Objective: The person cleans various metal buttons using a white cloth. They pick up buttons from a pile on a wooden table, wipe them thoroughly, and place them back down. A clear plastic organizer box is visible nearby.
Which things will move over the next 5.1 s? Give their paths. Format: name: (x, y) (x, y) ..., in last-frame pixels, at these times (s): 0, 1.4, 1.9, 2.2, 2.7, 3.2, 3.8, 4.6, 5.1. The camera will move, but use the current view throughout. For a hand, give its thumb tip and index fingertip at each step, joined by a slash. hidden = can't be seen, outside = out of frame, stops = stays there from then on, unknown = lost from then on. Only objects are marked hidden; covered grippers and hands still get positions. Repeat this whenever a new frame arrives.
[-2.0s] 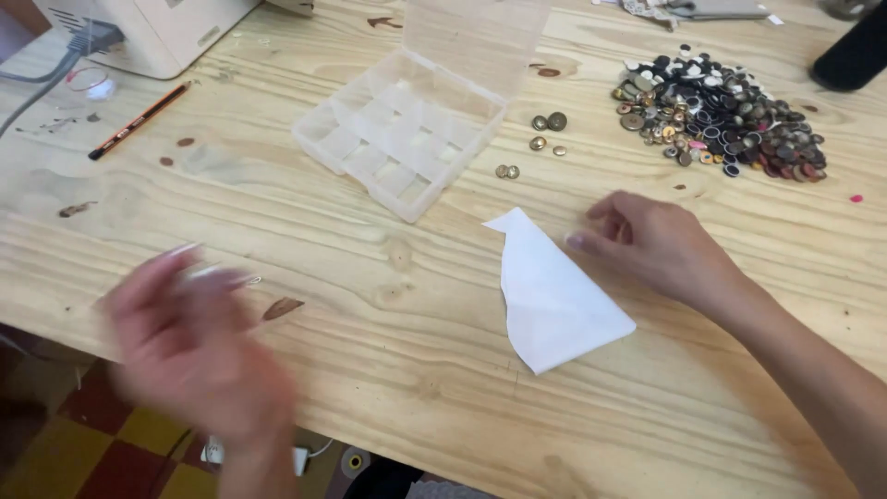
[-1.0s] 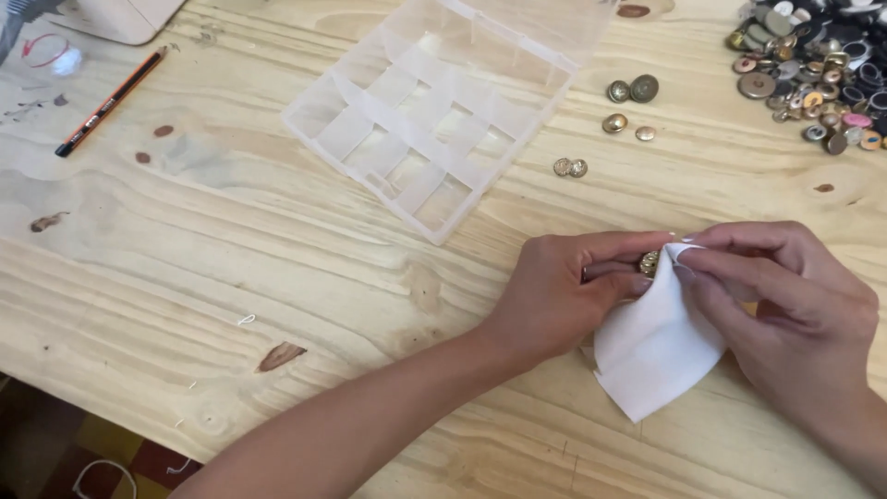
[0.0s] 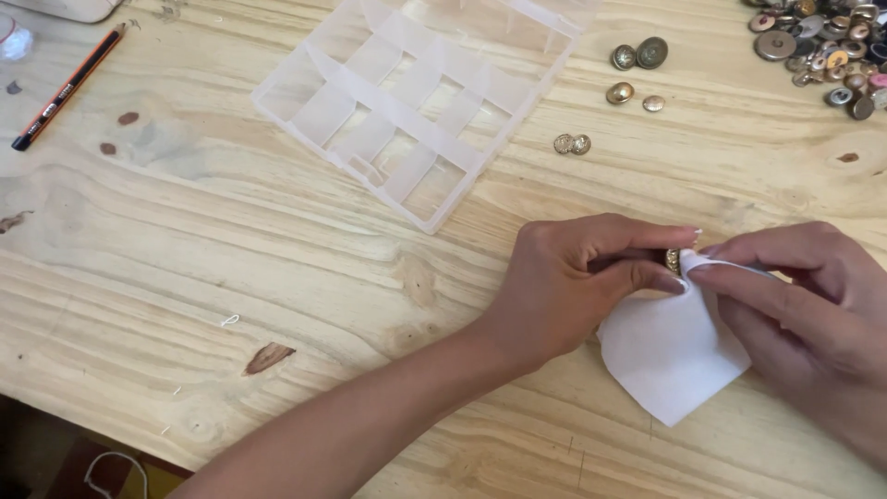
white cloth: (672, 347) (668, 338) (669, 334) (667, 341) (663, 334) (669, 326) (663, 322) (665, 337) (684, 311)
ornate gold button: (674, 259) (665, 241) (663, 239) (661, 244) (655, 247) (664, 252) (651, 230) (663, 244) (670, 225)
left hand: (657, 268)/(686, 239) (647, 250)/(673, 224) (647, 251)/(672, 225) (639, 251)/(672, 229) (638, 250)/(673, 229) (647, 251)/(679, 229) (648, 237)/(658, 212) (657, 242)/(664, 210) (661, 241)/(671, 201)
right hand: (720, 284)/(698, 267) (703, 287)/(681, 257) (691, 272)/(678, 253) (693, 275)/(677, 261) (702, 255)/(681, 251) (718, 251)/(692, 239) (707, 243)/(697, 232) (683, 235)/(679, 219) (702, 224)/(704, 212)

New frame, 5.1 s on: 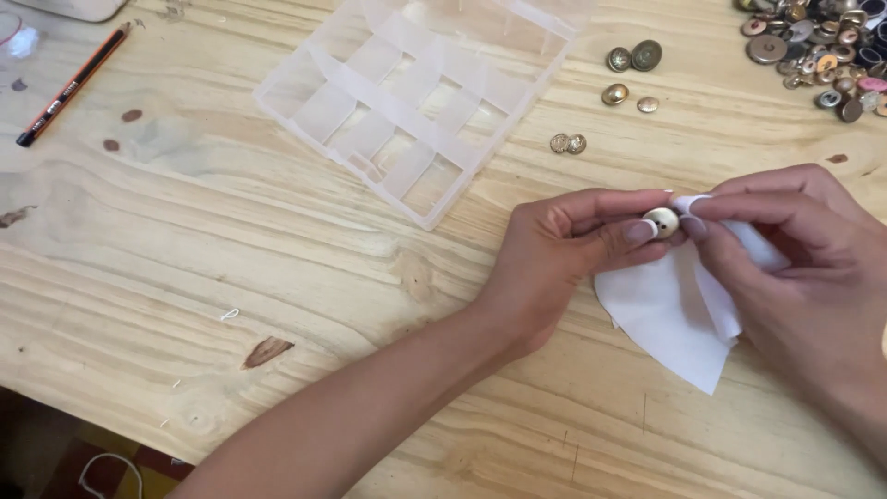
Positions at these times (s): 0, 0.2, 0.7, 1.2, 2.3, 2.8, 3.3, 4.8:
white cloth: (672, 302) (664, 312) (659, 291) (650, 291) (617, 292) (643, 293) (680, 332) (621, 332)
ornate gold button: (661, 222) (663, 235) (657, 229) (646, 221) (614, 161) (636, 117) (652, 84) (652, 84)
left hand: (652, 237)/(663, 198) (651, 239)/(658, 207) (648, 233)/(660, 199) (631, 240)/(656, 206) (613, 169)/(609, 143) (650, 55)/(652, 74) (734, 111)/(736, 112) (656, 267)/(651, 257)
right hand: (693, 222)/(695, 209) (695, 219)/(694, 215) (696, 230)/(667, 215) (667, 258)/(650, 244) (632, 362)/(612, 320) (642, 377)/(610, 349) (670, 322)/(668, 295) (863, 79)/(845, 69)

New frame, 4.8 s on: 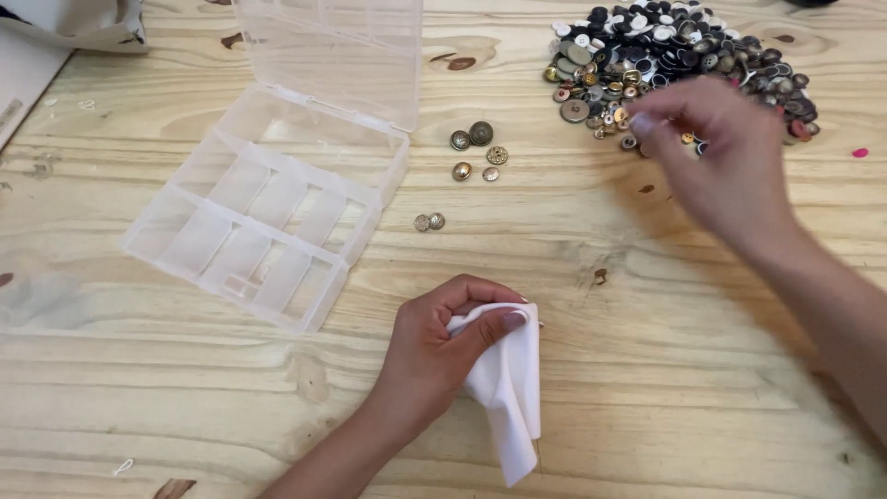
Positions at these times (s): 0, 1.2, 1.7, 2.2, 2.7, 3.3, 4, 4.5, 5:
white cloth: (507, 381) (511, 369) (512, 375) (515, 372) (515, 375) (516, 376) (523, 367) (537, 354) (541, 355)
domed brass button: (550, 73) (550, 73) (550, 73) (550, 73) (550, 73) (555, 141) (562, 244) (508, 294) (520, 293)
left hand: (521, 316)/(519, 305) (523, 315)/(524, 307) (524, 315)/(526, 306) (524, 313)/(525, 305) (513, 303)/(524, 299) (516, 303)/(527, 300) (512, 294)/(519, 282) (514, 304)/(527, 266) (509, 303)/(532, 268)
right hand: (640, 128)/(626, 122) (674, 69)/(664, 58) (665, 82)/(658, 60) (652, 63)/(644, 51) (648, 111)/(643, 89) (565, 75)/(562, 66) (579, 223)/(575, 236) (532, 312)/(521, 302) (546, 301)/(534, 293)

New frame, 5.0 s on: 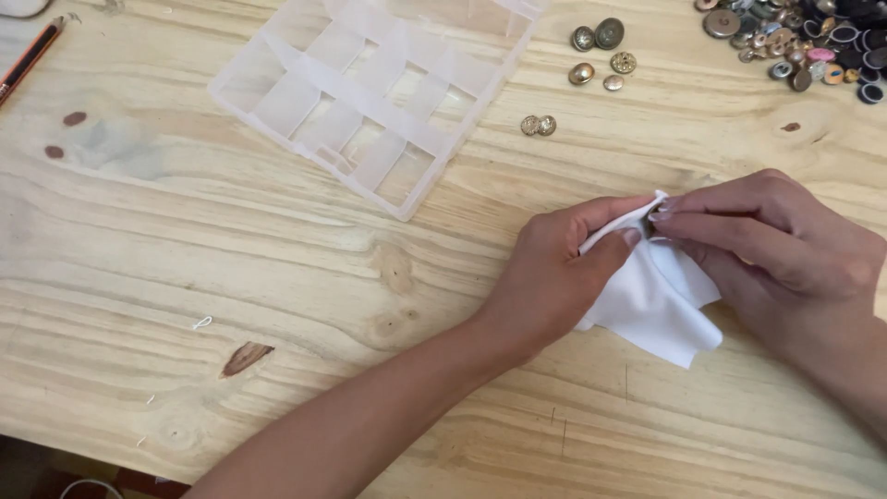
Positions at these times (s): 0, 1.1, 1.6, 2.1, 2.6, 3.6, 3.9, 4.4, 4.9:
white cloth: (654, 291) (630, 297) (630, 297) (621, 294) (624, 291) (625, 275) (643, 261) (635, 267) (651, 258)
domed brass button: (651, 219) (631, 237) (635, 234) (630, 231) (638, 225) (638, 226) (670, 191) (656, 200) (665, 193)
left hand: (633, 230)/(659, 198) (618, 228)/(656, 200) (623, 228)/(659, 196) (619, 226)/(654, 197) (618, 221)/(654, 198) (623, 208)/(654, 180) (619, 208)/(652, 184) (620, 205)/(656, 181) (622, 215)/(660, 165)
right hand: (674, 235)/(664, 223) (654, 256)/(651, 249) (655, 251)/(649, 240) (647, 254)/(643, 241) (654, 242)/(643, 234) (674, 247)/(648, 232) (681, 221)/(662, 206) (665, 218)/(650, 208) (668, 200)/(679, 190)

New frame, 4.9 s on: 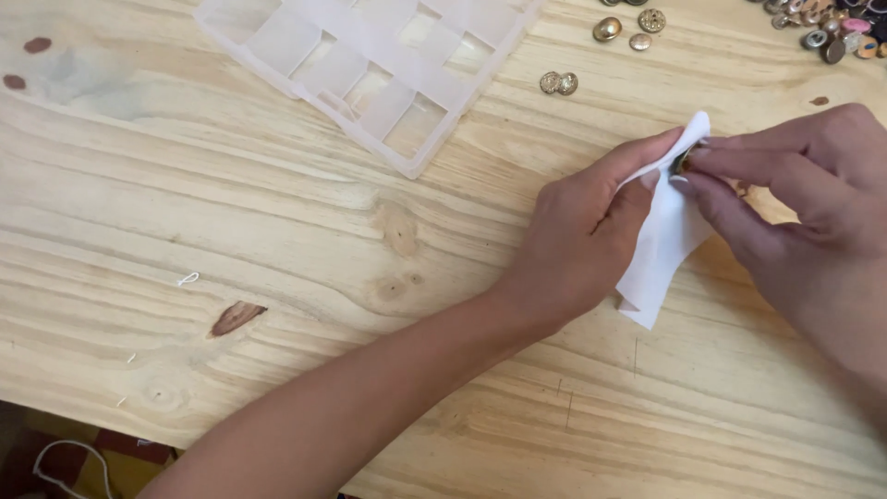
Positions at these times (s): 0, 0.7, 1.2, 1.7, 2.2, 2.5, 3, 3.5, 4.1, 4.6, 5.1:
white cloth: (665, 229) (658, 242) (660, 247) (639, 251) (652, 243) (648, 240) (646, 251) (652, 239) (652, 248) (659, 255) (645, 251)
domed brass button: (683, 162) (681, 167) (690, 173) (654, 201) (683, 169) (671, 168) (652, 222) (670, 178) (662, 188) (686, 179) (683, 204)
left hand: (640, 181)/(683, 130) (646, 198)/(695, 152) (640, 190)/(689, 149) (641, 181)/(684, 155) (640, 185)/(689, 154) (635, 183)/(684, 150) (641, 183)/(687, 150) (648, 183)/(685, 153) (647, 180)/(670, 146) (660, 193)/(676, 162) (666, 168)/(678, 185)
right hand: (686, 169)/(701, 157) (715, 151)/(699, 165) (720, 153)/(704, 171) (691, 171)/(681, 186) (708, 143)/(703, 167) (691, 148)/(688, 169) (674, 192)/(676, 212) (696, 154)/(690, 183) (683, 161)/(688, 177) (713, 168)/(702, 180) (714, 185)/(692, 200)

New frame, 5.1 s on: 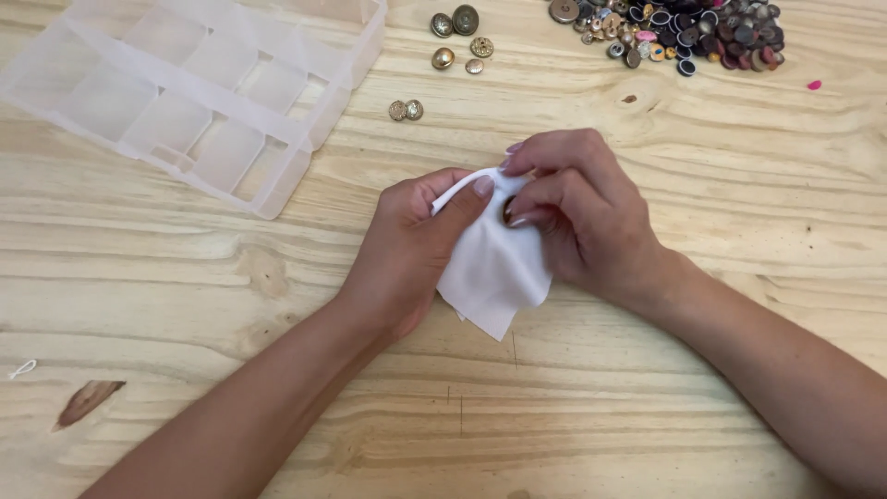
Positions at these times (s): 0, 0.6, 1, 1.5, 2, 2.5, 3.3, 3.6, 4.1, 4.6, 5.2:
white cloth: (495, 256) (483, 258) (480, 255) (485, 253) (480, 264) (496, 247) (488, 252) (483, 240) (498, 231) (520, 259) (516, 257)
domed brass button: (510, 211) (485, 216) (484, 215) (480, 215) (483, 241) (511, 209) hidden hidden (523, 187) hidden hidden
left hand: (493, 181)/(510, 194) (489, 173)/(498, 201) (481, 166)/(503, 182) (476, 167)/(495, 199) (485, 175)/(492, 220) (498, 200)/(529, 183) (493, 185)/(517, 197) (491, 195)/(524, 192) (492, 184)/(520, 182) (524, 226)/(512, 195) (500, 210)/(518, 193)
right hand: (527, 191)/(519, 206) (496, 181)/(502, 202) (506, 178)/(502, 207) (501, 184)/(495, 201) (494, 220)/(493, 234) (544, 166)/(537, 200) (500, 188)/(502, 211) (506, 181)/(503, 204) (545, 149)/(538, 174) (526, 188)/(523, 195) (529, 208)/(517, 207)

